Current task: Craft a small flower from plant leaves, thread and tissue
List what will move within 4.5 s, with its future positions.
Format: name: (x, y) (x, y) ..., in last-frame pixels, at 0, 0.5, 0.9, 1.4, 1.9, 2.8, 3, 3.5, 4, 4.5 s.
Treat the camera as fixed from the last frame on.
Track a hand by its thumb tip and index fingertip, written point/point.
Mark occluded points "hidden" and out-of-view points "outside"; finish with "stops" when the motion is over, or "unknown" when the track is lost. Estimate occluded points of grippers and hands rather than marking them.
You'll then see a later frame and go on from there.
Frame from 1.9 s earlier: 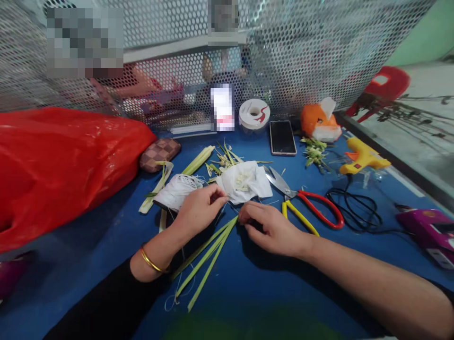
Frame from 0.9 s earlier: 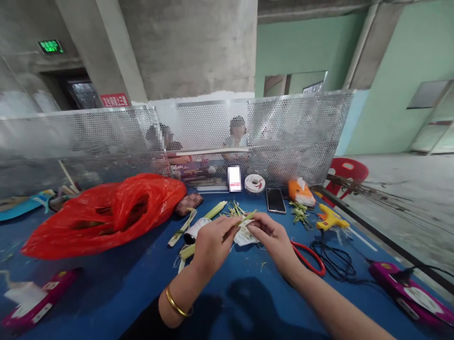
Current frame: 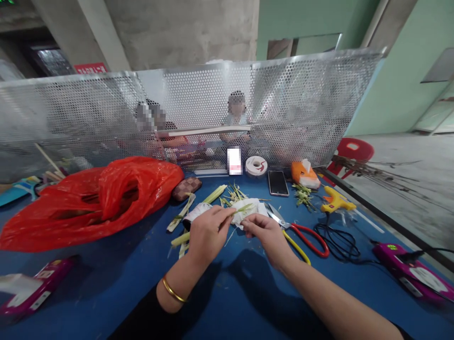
bundle of green leaf strips: (228, 214) (208, 195) (212, 192) (205, 187) (206, 188) (162, 211) (163, 213) (163, 214) (165, 213) (168, 214)
scissors with red and yellow handles: (291, 229) (286, 228) (285, 228) (289, 232) (283, 230) (267, 223) (266, 222) (265, 225) (266, 226) (273, 230)
left hand: (229, 216)/(236, 211) (217, 200)/(224, 194) (213, 193)/(216, 192) (207, 190)/(210, 192) (206, 191)/(212, 190) (217, 200)/(221, 200) (219, 202)/(222, 202) stops
right hand: (241, 222)/(244, 229) (300, 245)/(291, 233) (299, 245)/(290, 227) (306, 248)/(293, 227) unknown

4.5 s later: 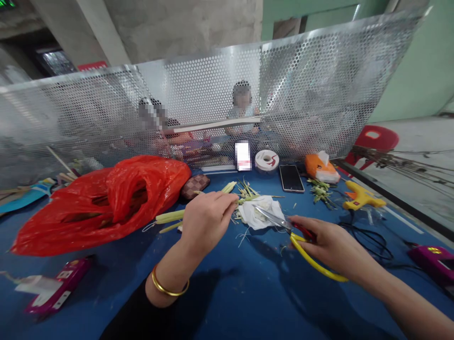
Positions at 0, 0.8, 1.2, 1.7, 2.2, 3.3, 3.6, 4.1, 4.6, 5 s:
bundle of green leaf strips: (179, 216) (229, 238) (232, 232) (234, 227) (235, 226) (237, 226) (234, 224) (235, 217) (252, 231) (253, 233)
scissors with red and yellow handles: (291, 230) (305, 231) stops
left hand: (234, 203)/(237, 202) (231, 205)/(226, 211) (242, 215)/(237, 213) (244, 217)/(242, 216) (244, 215)/(242, 216) (250, 219)/(247, 220) (247, 216)/(244, 218) (242, 214)/(236, 217) (258, 227)/(247, 228) (260, 229)/(249, 233)
right hand: (294, 237)/(288, 220) (227, 242)/(234, 243) (236, 236)/(240, 239) (241, 228)/(246, 236) (240, 231)/(245, 238) (239, 237)/(242, 240) (240, 233)/(244, 238) (243, 229)/(248, 234) (250, 223)/(250, 226) (251, 222)/(255, 230)

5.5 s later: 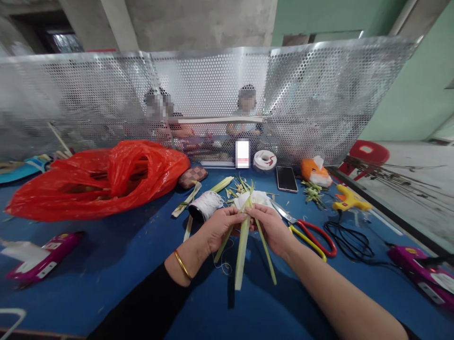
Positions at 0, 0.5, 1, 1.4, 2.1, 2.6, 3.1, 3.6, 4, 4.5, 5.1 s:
bundle of green leaf strips: (246, 223) (243, 223) (239, 221) (241, 217) (241, 220) (249, 216) (255, 211) (250, 222) (243, 230) (234, 220) (238, 219)
left hand: (252, 216)/(246, 218) (248, 215)/(245, 214) (245, 211)/(242, 211) (246, 210)/(243, 212) (248, 215)/(246, 213) (246, 209)/(248, 215) (248, 209)/(246, 202) (246, 207)/(253, 218) (256, 223)/(255, 231) (241, 207)/(247, 209) (244, 210)/(249, 215)
right hand: (245, 209)/(251, 217) (243, 210)/(243, 212) (242, 216)/(242, 216) (243, 214)/(243, 213) (249, 205)/(250, 201) (253, 207)/(244, 200) (252, 205)/(252, 212) (246, 219)/(254, 230) (245, 225)/(245, 223) (247, 225)/(236, 217) (250, 211)/(250, 213)

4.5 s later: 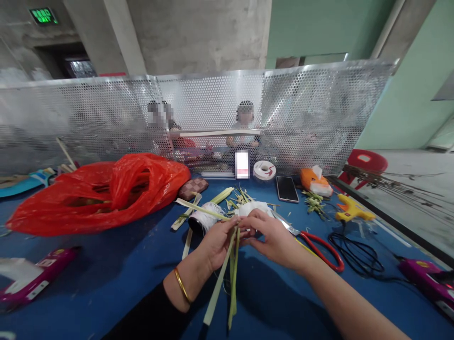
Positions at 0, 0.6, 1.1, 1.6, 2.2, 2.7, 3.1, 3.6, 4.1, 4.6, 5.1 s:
bundle of green leaf strips: (235, 232) (239, 231) (233, 230) (235, 223) (238, 229) (234, 229) (238, 227) (240, 226) (241, 231) (237, 228) (238, 227)
left hand: (241, 218)/(248, 220) (245, 221)/(251, 227) (239, 218)/(244, 218) (243, 217)/(246, 215) (246, 232)/(244, 243) (244, 225)/(244, 231) (244, 227)/(249, 227) (244, 232)/(247, 226) (246, 230)/(249, 231) (243, 223)/(251, 225) (249, 227)/(255, 230)
right hand: (248, 238)/(237, 229) (251, 222)/(252, 224) (256, 214)/(260, 220) (244, 236)/(245, 245) (245, 237)/(243, 237) (242, 234)/(239, 233) (246, 230)/(244, 229) (247, 226)/(247, 228) (247, 230)/(244, 230) (248, 226)/(252, 228) (250, 217)/(254, 230)

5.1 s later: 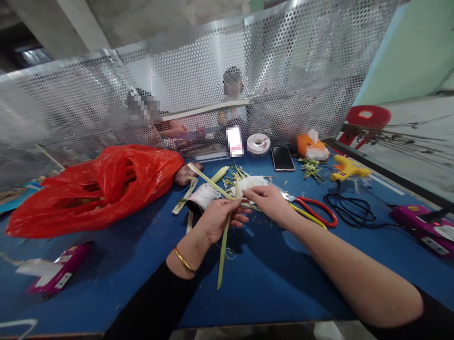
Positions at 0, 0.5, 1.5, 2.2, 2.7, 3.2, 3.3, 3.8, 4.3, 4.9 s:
bundle of green leaf strips: (231, 203) (237, 206) (227, 201) (227, 197) (230, 203) (230, 200) (230, 200) (232, 200) (242, 211) (226, 210)
left hand: (242, 201)/(248, 203) (243, 205)/(250, 207) (231, 196)/(237, 194) (228, 193)/(233, 193) (230, 195)/(235, 195) (230, 193)/(235, 194) (228, 193)/(234, 194) (232, 196)/(235, 195) (255, 217)/(256, 218) (232, 197)/(234, 196)
right hand: (242, 192)/(248, 204) (241, 195)/(248, 200) (241, 199)/(241, 202) (244, 226)/(239, 224) (234, 210)/(238, 205) (250, 200)/(249, 209) (250, 201)/(249, 209) (250, 209)/(249, 217) (241, 201)/(241, 201) (230, 232)/(233, 238)

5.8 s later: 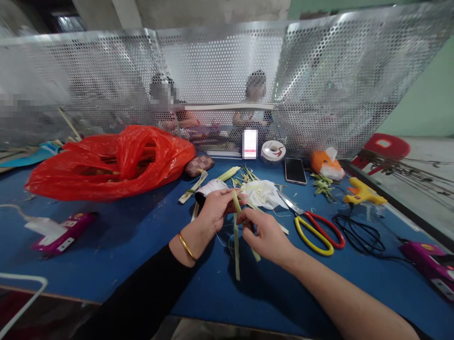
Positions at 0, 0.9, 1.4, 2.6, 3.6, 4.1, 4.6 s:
bundle of green leaf strips: (236, 206) (237, 202) (237, 199) (247, 208) (244, 206) (241, 208) (245, 205)
left hand: (238, 193)/(242, 190) (240, 199)/(245, 192) (239, 198)/(242, 191) (254, 206)/(254, 204) (246, 200)/(250, 198) (243, 203)/(249, 197) unknown
right hand: (248, 230)/(239, 229) (241, 222)/(240, 223) (237, 225)/(241, 222) (256, 203)/(253, 206) (248, 202)/(269, 222) (254, 201)/(256, 214) (252, 207)/(246, 207)

